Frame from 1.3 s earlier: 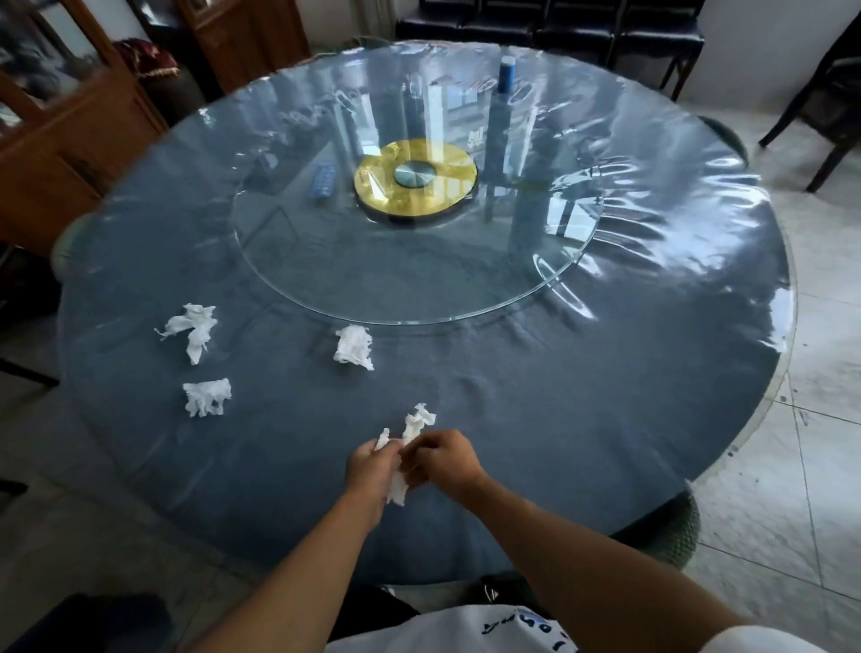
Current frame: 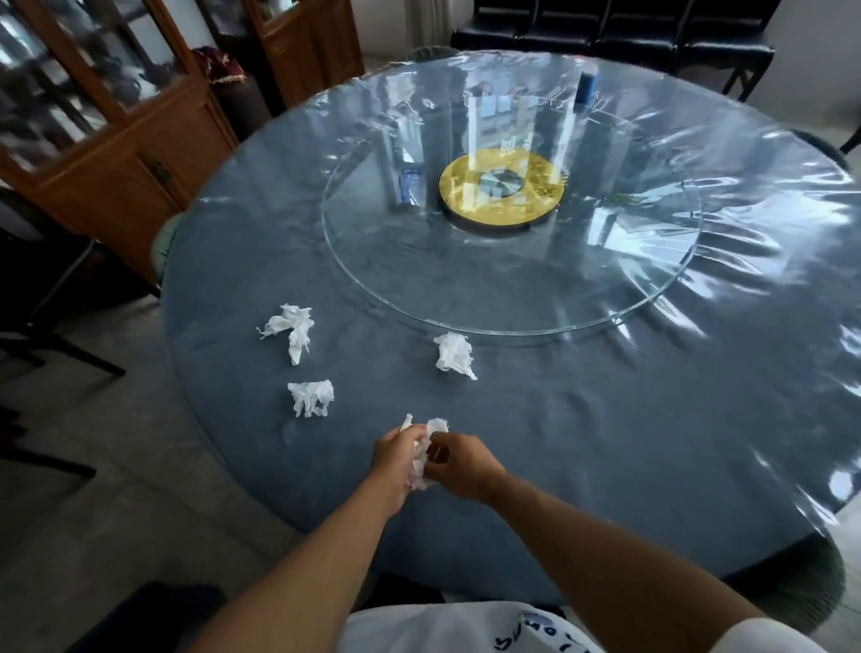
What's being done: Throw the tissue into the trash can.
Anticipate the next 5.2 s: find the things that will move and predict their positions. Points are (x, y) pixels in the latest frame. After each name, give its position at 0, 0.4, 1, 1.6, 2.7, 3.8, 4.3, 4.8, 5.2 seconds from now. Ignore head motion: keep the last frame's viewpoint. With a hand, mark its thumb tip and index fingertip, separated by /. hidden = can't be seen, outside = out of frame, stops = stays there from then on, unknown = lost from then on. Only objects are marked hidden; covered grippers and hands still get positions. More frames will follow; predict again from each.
bunch of white tissues: (416, 460) (377, 408) (354, 397) (296, 426) (240, 374) (227, 319) (238, 320) (230, 314) (240, 318)
crumpled white tissue: (455, 354) (455, 354) (424, 357) hidden hidden hidden hidden hidden hidden
crumpled white tissue: (311, 397) (311, 397) (311, 397) (311, 397) (260, 346) hidden hidden hidden hidden
long crumpled white tissue: (291, 329) (291, 329) (291, 329) (291, 329) (291, 329) (282, 325) (255, 323) (221, 344) hidden
left hand: (426, 434)/(430, 431) (389, 398)/(386, 395) (358, 387)/(366, 377) (305, 402)/(313, 399) (250, 354)/(266, 358) (231, 318)/(238, 312) (243, 318)/(254, 318) (247, 312)/(245, 308) (247, 308)/(265, 313)
right hand: (426, 467)/(429, 465) (447, 384)/(449, 376) (427, 372)/(427, 369) (307, 420)/(300, 422) (261, 360)/(254, 364) (290, 329)/(300, 330) (267, 326)/(265, 320) (235, 327)/(235, 318) (267, 308)/(268, 306)

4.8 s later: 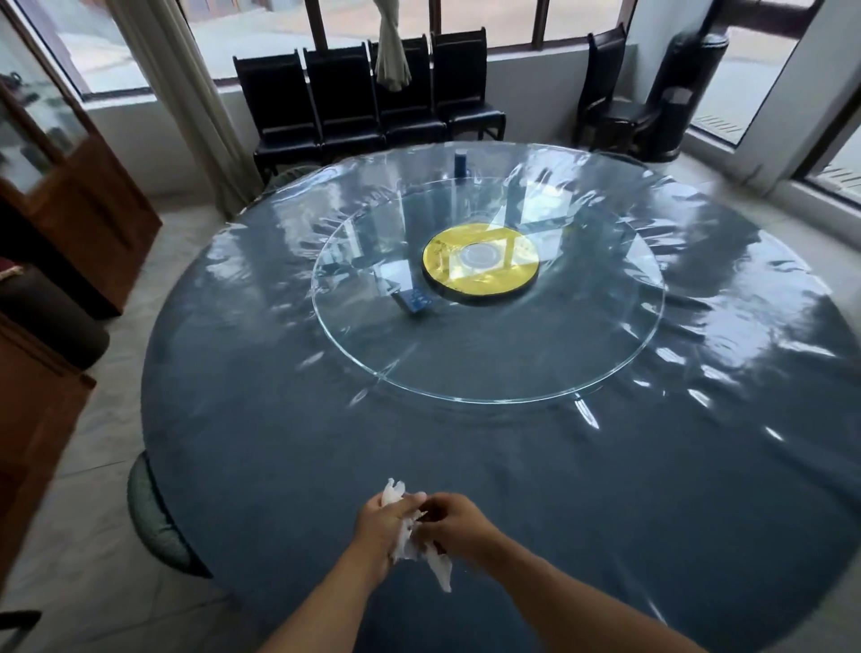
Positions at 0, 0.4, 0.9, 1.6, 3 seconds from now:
bunch of white tissues: (402, 522) (439, 515) (444, 526) (494, 585) outside
left hand: (424, 504)/(413, 503) (447, 495)/(454, 490) (452, 532)/(457, 512) (498, 596)/(519, 589) outside
right hand: (428, 531)/(416, 522) (455, 481)/(455, 479) (481, 490)/(483, 489) (544, 631)/(598, 619) outside

